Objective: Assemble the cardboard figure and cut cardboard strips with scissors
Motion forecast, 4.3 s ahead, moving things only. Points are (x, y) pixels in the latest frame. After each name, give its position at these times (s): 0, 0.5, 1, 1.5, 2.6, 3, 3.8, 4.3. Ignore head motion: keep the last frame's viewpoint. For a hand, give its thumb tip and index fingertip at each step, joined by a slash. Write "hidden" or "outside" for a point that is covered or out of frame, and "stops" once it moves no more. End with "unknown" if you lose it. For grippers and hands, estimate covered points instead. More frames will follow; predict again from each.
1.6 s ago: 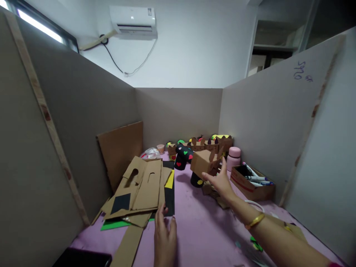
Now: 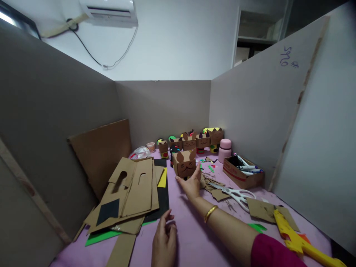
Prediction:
yellow glue gun: (296, 240) (296, 240) (296, 240) (296, 240) (286, 224) (294, 227) (342, 254) (315, 236)
glue-stained cardboard rectangle: (267, 213) (267, 213) (267, 213) (267, 213) (267, 213) (267, 213) (274, 208) (272, 199)
left hand: (174, 223)/(170, 212) (174, 223)/(171, 213) (170, 222)/(172, 219) (178, 223)/(176, 227) (181, 224)/(176, 224) (200, 222)/(194, 218) (256, 188)/(254, 189) (268, 182)/(264, 175)
right hand: (178, 176)/(200, 162) (175, 175)/(197, 162) (206, 175)/(216, 164) (278, 251)/(268, 244) (317, 254)/(297, 237) (320, 248)/(309, 235) outside (339, 257)/(328, 241)

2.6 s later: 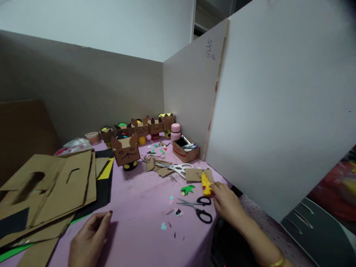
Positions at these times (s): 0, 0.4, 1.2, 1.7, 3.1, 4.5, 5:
yellow glue gun: (206, 185) (211, 185) (228, 191) (218, 186) (206, 181) stops
black-handled scissors: (197, 207) (197, 207) (197, 207) (197, 207) (198, 159) hidden hidden
white-handled scissors: (178, 168) (178, 168) (178, 168) (178, 168) (178, 168) (186, 143) (188, 145)
small notched cardboard scrap: (164, 172) (164, 172) (164, 172) (164, 172) (164, 172) (164, 172) (181, 172)
left hand: (113, 215)/(110, 217) (132, 206)/(130, 204) (189, 164)/(189, 165) (197, 158)/(197, 154) (139, 205)/(143, 202) (134, 208)/(139, 205) (136, 206)/(141, 204)
right hand: (215, 198)/(208, 191) (218, 193)/(215, 187) (234, 201)/(232, 193) (226, 195)/(223, 187) (199, 164)/(202, 163) (190, 144)/(192, 141) (185, 164)/(186, 162)

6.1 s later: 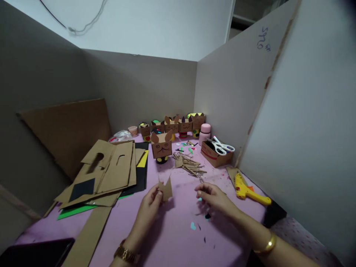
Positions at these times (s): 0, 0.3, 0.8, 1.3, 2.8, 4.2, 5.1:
small notched cardboard scrap: (165, 191) (183, 190) (190, 153) hidden (191, 158) stops
green paper scrap: (217, 193) (217, 193) (217, 193) (217, 193) (204, 199) (195, 224) (188, 226)
left hand: (164, 190)/(166, 183) (174, 194)/(176, 186) (166, 192)/(169, 194) stops
right hand: (195, 193)/(195, 191) (184, 188)/(185, 193) (192, 154)/(191, 152) (186, 165)/(184, 160) (200, 200)/(199, 196) (196, 231)/(188, 227) (191, 233)/(184, 231)

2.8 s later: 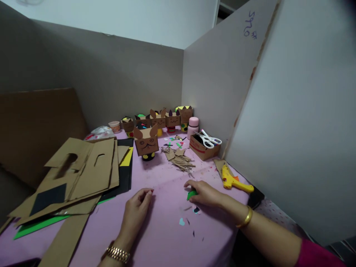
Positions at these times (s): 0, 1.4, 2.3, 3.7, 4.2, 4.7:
green paper scrap: (192, 194) (183, 221) (176, 225) (174, 144) stops
right hand: (188, 196)/(187, 192) (185, 228)/(176, 226) (179, 231)/(172, 230) unknown

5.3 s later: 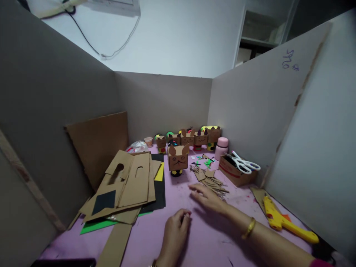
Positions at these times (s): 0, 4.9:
small black paper piece: (105, 202) (118, 201)
left hand: (190, 214)/(193, 214) (113, 204)/(106, 203)

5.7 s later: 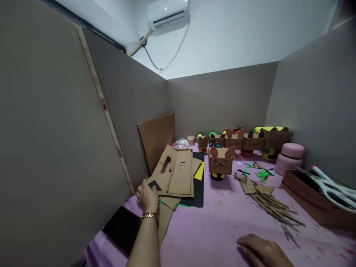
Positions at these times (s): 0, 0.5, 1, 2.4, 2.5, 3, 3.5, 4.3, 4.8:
small black paper piece: (155, 186) (179, 182) (203, 208) (197, 204) stops
flattened cardboard box with handle cutouts: (174, 171) (174, 171) (174, 171) (174, 171) (174, 171) (172, 167) (170, 167) (160, 161) (154, 152)
plain creased cardboard sheet: hidden hidden hidden hidden hidden (190, 168) (190, 168) (178, 165) (178, 153)
left hand: (153, 185)/(146, 180) (173, 180)/(170, 175) (198, 197)/(199, 190) (182, 198)/(187, 183) (181, 198)/(187, 184) (181, 188)/(184, 178) (179, 186)/(179, 175) (163, 181)/(163, 171) (155, 182)/(151, 171)

